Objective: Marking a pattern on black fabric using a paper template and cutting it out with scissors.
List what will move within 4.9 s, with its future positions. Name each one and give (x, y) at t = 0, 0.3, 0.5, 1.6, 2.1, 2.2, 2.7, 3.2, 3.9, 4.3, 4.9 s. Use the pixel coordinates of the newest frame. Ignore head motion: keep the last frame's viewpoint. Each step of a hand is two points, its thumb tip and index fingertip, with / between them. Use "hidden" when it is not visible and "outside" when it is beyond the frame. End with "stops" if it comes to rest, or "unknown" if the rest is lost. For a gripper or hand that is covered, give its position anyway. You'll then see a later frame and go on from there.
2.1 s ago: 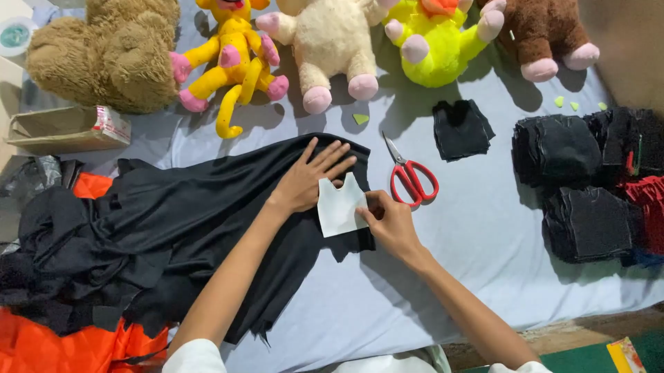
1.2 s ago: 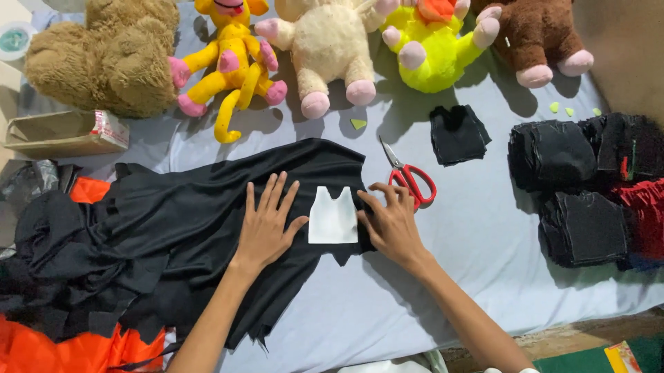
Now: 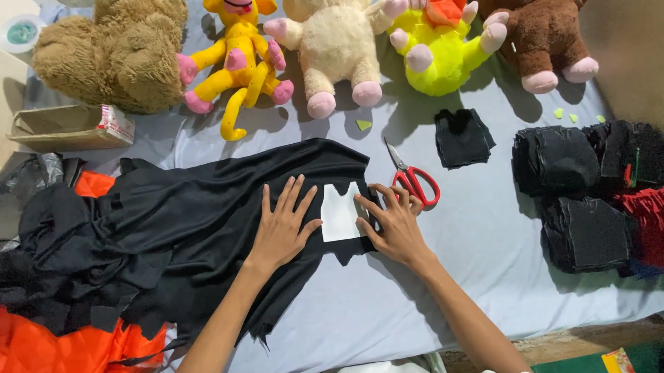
yellow-green tailor's chalk: (363, 125) (363, 125) (363, 125) (362, 133) (365, 178) (363, 178) (363, 181) (363, 183) (362, 181) (364, 185) (368, 191)
left hand: (322, 221)/(316, 188) (352, 225)/(352, 206) (360, 227)/(355, 203) (366, 225)/(356, 199) (365, 225)/(357, 199) (364, 225)/(357, 199) (362, 225)/(356, 198) (361, 225)/(356, 198) (354, 225)/(356, 201) (354, 225)/(357, 200) (362, 224)/(358, 198)
right hand: (359, 220)/(355, 198) (359, 220)/(356, 198) (365, 209)/(357, 190) (356, 135)/(360, 130) (363, 183)/(362, 176) (363, 180)/(360, 176) (361, 178)/(361, 176) (361, 182)/(362, 181) (360, 179)/(362, 178) (361, 186)/(364, 186) (366, 191)/(367, 188)

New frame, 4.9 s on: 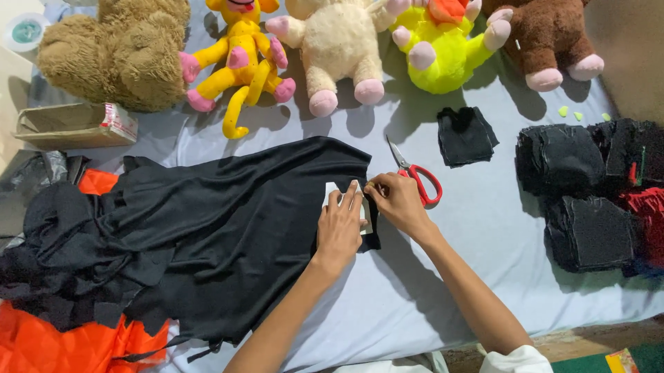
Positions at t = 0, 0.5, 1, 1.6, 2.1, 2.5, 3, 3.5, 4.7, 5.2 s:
yellow-green tailor's chalk: (369, 189) (371, 193) (369, 195) (365, 185) (372, 198) (374, 204) (375, 216) (376, 221) (362, 180) (357, 177)
right hand: (368, 189)/(368, 186) (368, 197)/(371, 195) (367, 195)/(370, 193) (363, 187)/(365, 186) (372, 199)/(375, 197) (374, 204)/(376, 204) (376, 216)/(377, 215) (376, 222)/(377, 222) (362, 180)/(366, 177) (357, 174)/(353, 171)

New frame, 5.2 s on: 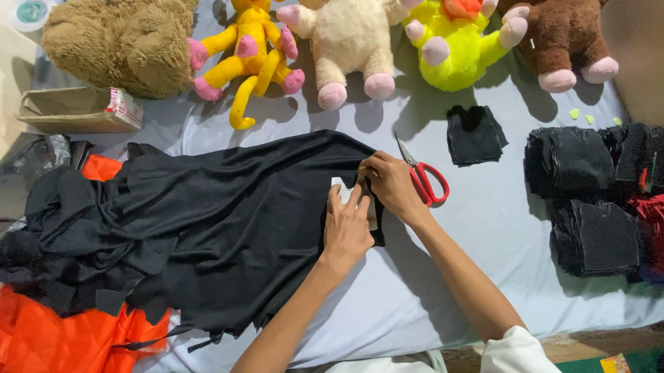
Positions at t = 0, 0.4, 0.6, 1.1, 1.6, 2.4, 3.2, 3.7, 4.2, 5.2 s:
yellow-green tailor's chalk: (364, 173) (365, 173) (361, 174) (363, 173) (366, 163) (351, 177) (353, 179) (348, 181) (350, 177) (353, 177)
left hand: (362, 223)/(366, 203) (362, 224)/(365, 203) (361, 224)/(365, 203) (360, 223)/(365, 203) (365, 224)/(366, 204) (360, 228)/(367, 211) (355, 231)/(358, 224) (355, 228)/(362, 219) (367, 223)/(369, 207) (370, 224)/(368, 207)
right hand: (365, 169)/(361, 167) (370, 170)/(364, 168) (366, 170)/(360, 170) (366, 168)/(361, 169) (370, 163)/(365, 160) (348, 178)/(349, 176) (349, 180)/(350, 179) (350, 182)/(350, 183) (362, 176)/(354, 182) (368, 172)/(358, 182)

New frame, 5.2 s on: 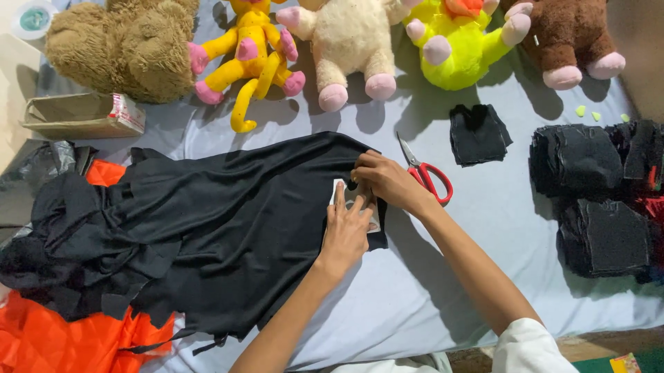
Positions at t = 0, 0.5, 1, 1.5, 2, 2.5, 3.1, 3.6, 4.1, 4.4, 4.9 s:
yellow-green tailor's chalk: (355, 178) (354, 178) (350, 182) (347, 173) (346, 174) (341, 175) (335, 177) (333, 176) (327, 194) stops
left hand: (373, 225)/(371, 208) (373, 225)/(369, 212) (371, 225)/(366, 221) (367, 227)/(370, 210) (361, 228)/(370, 215) (358, 228)/(365, 221) (356, 231)/(360, 230) (355, 232)/(358, 233) (366, 231)/(367, 229) (359, 232)/(358, 239) (361, 230)/(360, 238)
right hand: (370, 174)/(360, 183) (368, 175)/(360, 184) (358, 180)/(355, 188) (348, 172)/(350, 172) (346, 172)/(346, 171) (344, 170)/(344, 175) (338, 174)/(336, 177) (335, 173)/(336, 177) (330, 190)/(327, 194) (324, 195)/(328, 200) (325, 196)/(331, 200)

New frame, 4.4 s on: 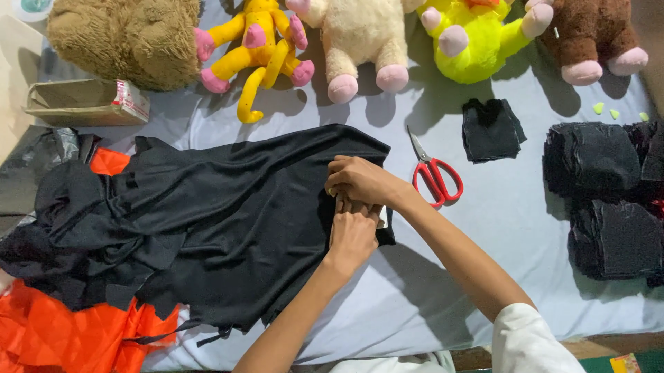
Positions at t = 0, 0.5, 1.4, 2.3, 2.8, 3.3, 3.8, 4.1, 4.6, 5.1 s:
yellow-green tailor's chalk: (331, 191) (331, 190) (331, 190) (334, 177) (336, 174) (374, 164) (381, 214) (367, 230) (364, 231) (360, 231)
left hand: (366, 228)/(365, 235) (368, 226)/(367, 234) (373, 226)/(370, 230) (366, 226)/(379, 204) (365, 227)/(373, 216) (361, 224)/(378, 198) stops
right hand: (332, 189)/(336, 194) (332, 190)/(338, 195) (345, 187)/(341, 195) (349, 172)/(340, 182) (351, 167)/(343, 177) (378, 162)/(373, 160) (384, 215)/(377, 214) (371, 228)/(370, 228) (370, 230)/(369, 233) (364, 231)/(361, 235)

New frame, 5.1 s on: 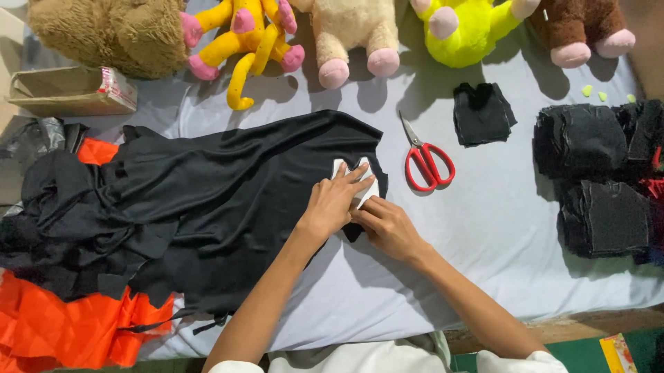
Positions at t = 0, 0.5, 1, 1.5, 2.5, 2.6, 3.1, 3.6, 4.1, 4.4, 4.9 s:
yellow-green tailor's chalk: (353, 214) (359, 214) (379, 211) (372, 212) (380, 213) (380, 211) (346, 173) (323, 208) (325, 196) (325, 193) (327, 182)
left hand: (350, 210)/(372, 180) (353, 210)/(373, 178) (355, 210)/(374, 178) (371, 204)/(375, 178) (375, 210)/(373, 177) (375, 211)/(373, 177) (367, 217)/(368, 186) (370, 215)/(367, 203) (365, 213)/(367, 212) (367, 217)/(365, 200) (371, 220)/(367, 198)
right hand: (356, 215)/(354, 219) (372, 212)/(364, 216) (388, 208)/(380, 212) (384, 210)/(376, 214) (398, 210)/(379, 213) (399, 208)/(378, 212) (352, 172)/(346, 175) (331, 198)/(322, 206) (333, 187)/(332, 201) (323, 189)/(331, 200) (330, 179)/(333, 184)

